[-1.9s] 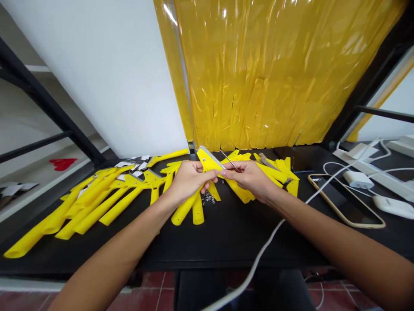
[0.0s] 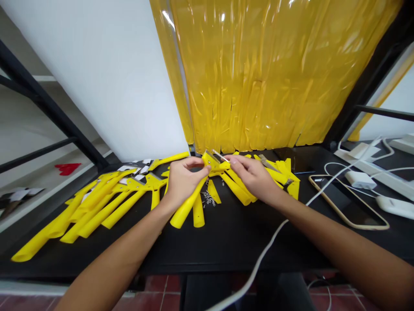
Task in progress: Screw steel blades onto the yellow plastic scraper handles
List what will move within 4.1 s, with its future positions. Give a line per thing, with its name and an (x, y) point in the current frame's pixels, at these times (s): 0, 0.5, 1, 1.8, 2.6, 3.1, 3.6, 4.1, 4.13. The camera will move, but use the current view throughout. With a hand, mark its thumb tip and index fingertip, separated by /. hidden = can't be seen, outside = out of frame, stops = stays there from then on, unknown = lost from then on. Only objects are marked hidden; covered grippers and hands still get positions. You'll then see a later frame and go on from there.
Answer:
yellow scraper with fitted blade: (195, 190) (192, 187) (193, 186) (189, 185) (190, 180) (192, 183) (191, 184) stops
small thin screwdriver: (224, 159) (219, 166) (220, 166) (222, 163) (221, 164) (221, 168) (224, 165) stops
left hand: (210, 168)/(207, 168) (207, 164)/(204, 164) (207, 165)/(204, 165) (202, 162)/(200, 161) (204, 162)/(204, 159) stops
right hand: (230, 160)/(220, 163) (227, 169)/(219, 167) (226, 170)/(219, 166) (226, 168)/(227, 166) (228, 170)/(231, 171) (227, 170)/(228, 180) (228, 169)/(230, 171) (231, 165)/(234, 174) (230, 165)/(233, 173)

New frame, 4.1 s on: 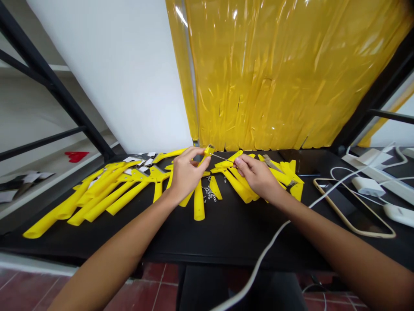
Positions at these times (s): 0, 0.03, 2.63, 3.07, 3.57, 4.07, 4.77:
yellow scraper with fitted blade: (196, 176) (196, 177) (122, 180) stops
small thin screwdriver: (228, 161) (227, 161) (234, 173) (225, 189) (276, 160) (277, 155) (243, 162)
yellow plastic scraper handle: (199, 198) (199, 198) (199, 198) (192, 196) (193, 186) (196, 187) (194, 198)
steel scraper blade: hidden hidden hidden hidden (268, 162) (270, 161) (227, 178)
left hand: (209, 158)/(209, 155) (209, 158)/(209, 155) (185, 158)/(176, 169) (201, 180)/(199, 164) (201, 170)/(198, 156) (215, 177)/(212, 154) (227, 180)/(222, 186)
right hand: (235, 162)/(238, 171) (235, 161)/(237, 170) (232, 174)/(240, 177) (222, 186)/(219, 187) (271, 168)/(280, 167) (276, 162)/(280, 163) (227, 174)/(226, 171)

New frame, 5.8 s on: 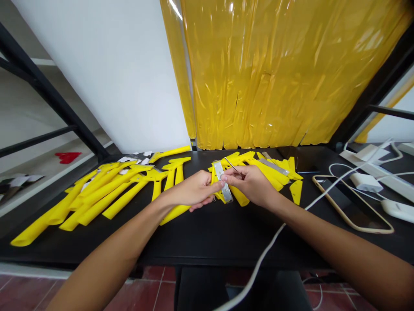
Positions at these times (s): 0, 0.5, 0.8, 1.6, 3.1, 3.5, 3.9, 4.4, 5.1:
small thin screwdriver: (234, 168) (233, 167) (231, 170) (240, 159) (215, 176) (221, 168) (215, 183) (229, 162) (229, 161)
yellow plastic scraper handle: (189, 201) (190, 200) (191, 200) (179, 191) (175, 185) (174, 184) (174, 185) (176, 186) (187, 196)
steel scraper blade: (223, 181) (223, 178) (224, 180) (205, 158) (197, 158) (195, 156) (196, 156) (199, 158) (214, 170)
yellow plastic clamp plate: (214, 187) (214, 187) (214, 187) (214, 187) (213, 180) (214, 191) (212, 188) (220, 168) (220, 169)
left hand: (226, 188)/(209, 202) (226, 184)/(214, 199) (226, 186)/(210, 200) (211, 164)/(200, 174) (204, 161)/(194, 169) (202, 158)/(189, 171) (204, 159)/(191, 171) (205, 160)/(193, 174) (218, 176)/(216, 182)
right hand: (221, 178)/(220, 181) (224, 175)/(220, 179) (223, 176)/(224, 185) (230, 165)/(229, 170) (215, 182)/(218, 183) (224, 174)/(224, 179) (213, 194)/(219, 191) (222, 175)/(222, 173) (218, 173)/(219, 162)

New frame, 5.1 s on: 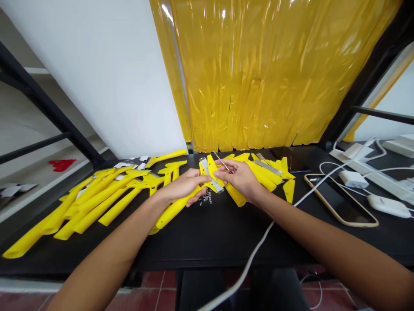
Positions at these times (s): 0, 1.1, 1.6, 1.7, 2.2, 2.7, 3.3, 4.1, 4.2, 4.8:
small thin screwdriver: (224, 164) (221, 168) (237, 151) (231, 160) (226, 162) (212, 184) (203, 178) (237, 163) (234, 162) (226, 182)
yellow plastic scraper handle: (183, 200) (184, 198) (175, 192) (179, 194) (177, 192) (170, 188) (168, 183) (184, 194) (184, 195) (183, 204)
steel scraper blade: (209, 173) (217, 174) (200, 161) (208, 167) (204, 167) (194, 162) (193, 164) (207, 173) stops
yellow plastic clamp plate: (215, 172) (212, 175) (196, 164) (204, 170) (201, 169) (190, 165) (189, 167) (203, 175) (203, 174) (201, 177)
left hand: (213, 179)/(211, 185) (217, 183)/(214, 184) (203, 168)/(197, 173) (208, 173)/(202, 178) (206, 173)/(202, 177) (194, 170)/(191, 174) (193, 170)/(189, 174) (202, 173)/(210, 177) (201, 173)/(208, 179) (203, 177)/(208, 175)
right hand: (213, 176)/(214, 165) (209, 180)/(214, 177) (225, 160)/(226, 165) (219, 167)/(218, 173) (211, 176)/(210, 173) (213, 189)/(209, 188) (206, 182)/(206, 184) (213, 171)/(213, 168) (214, 173)/(212, 170) (209, 183)/(203, 183)

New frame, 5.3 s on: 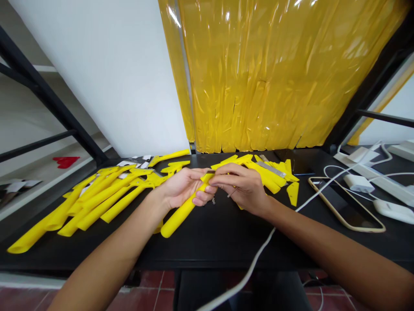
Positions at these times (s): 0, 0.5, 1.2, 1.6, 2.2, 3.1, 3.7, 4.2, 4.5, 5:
small thin screwdriver: (231, 193) (227, 201) (224, 192) (226, 204) (232, 165) (235, 161) (217, 186) (217, 189) (220, 186) (224, 166)
yellow plastic scraper handle: (185, 207) (184, 208) (185, 206) (189, 196) (193, 194) (192, 190) (180, 186) (180, 187) (181, 189) (192, 196)
steel scraper blade: (210, 172) hidden hidden (218, 173) (216, 164) (214, 159) (201, 156) (201, 157) (204, 158) (211, 161)
yellow plastic clamp plate: (207, 178) (209, 180) (211, 179) (214, 175) (212, 167) (210, 163) (198, 159) (197, 160) (200, 162) (208, 164)
left hand: (211, 179)/(213, 181) (213, 178)/(212, 177) (214, 178)/(213, 176) (216, 175)/(215, 166) (214, 169)/(209, 165) (216, 169)/(212, 164) (204, 163)/(199, 164) (203, 164)/(199, 164) (206, 166)/(201, 167) (218, 171)/(215, 170)
right hand: (217, 185)/(209, 187) (218, 185)/(211, 186) (216, 182)/(209, 173) (226, 183)/(223, 186) (219, 178)/(215, 172) (218, 176)/(214, 173) (217, 187)/(216, 189) (217, 193)/(214, 193) (219, 191)/(219, 194) (217, 174)/(219, 176)

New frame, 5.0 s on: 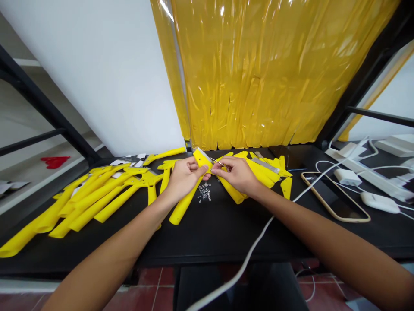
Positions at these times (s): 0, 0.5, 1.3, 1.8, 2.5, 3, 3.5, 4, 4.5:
small thin screwdriver: (219, 163) (222, 163) (231, 155) (232, 152) (217, 159) (212, 161) (215, 163) (219, 164) (228, 172)
yellow plastic scraper handle: (188, 194) (186, 190) (200, 171) (205, 167) (187, 187) (187, 188) (188, 188) (186, 191) (186, 199)
steel scraper blade: (206, 158) (209, 160) (213, 153) (216, 157) (205, 152) (206, 152) (205, 152) (206, 153) (211, 158)
yellow plastic clamp plate: (203, 162) (206, 163) (210, 157) (213, 159) (205, 158) (204, 158) (204, 158) (205, 159) (207, 162)
left hand: (213, 168)/(210, 168) (213, 171)/(211, 165) (208, 167)/(205, 146) (208, 172)/(217, 166) (206, 160)/(200, 162) (207, 162)/(201, 163) (207, 162)/(200, 162) (209, 163)/(203, 164) (216, 170)/(209, 171)
right hand: (212, 171)/(214, 173) (212, 174)/(212, 175) (215, 165)/(216, 173) (221, 158)/(223, 171) (221, 165)/(214, 158) (224, 169)/(213, 166) (222, 167)/(212, 165) (218, 169)/(215, 164) (217, 170)/(210, 166)

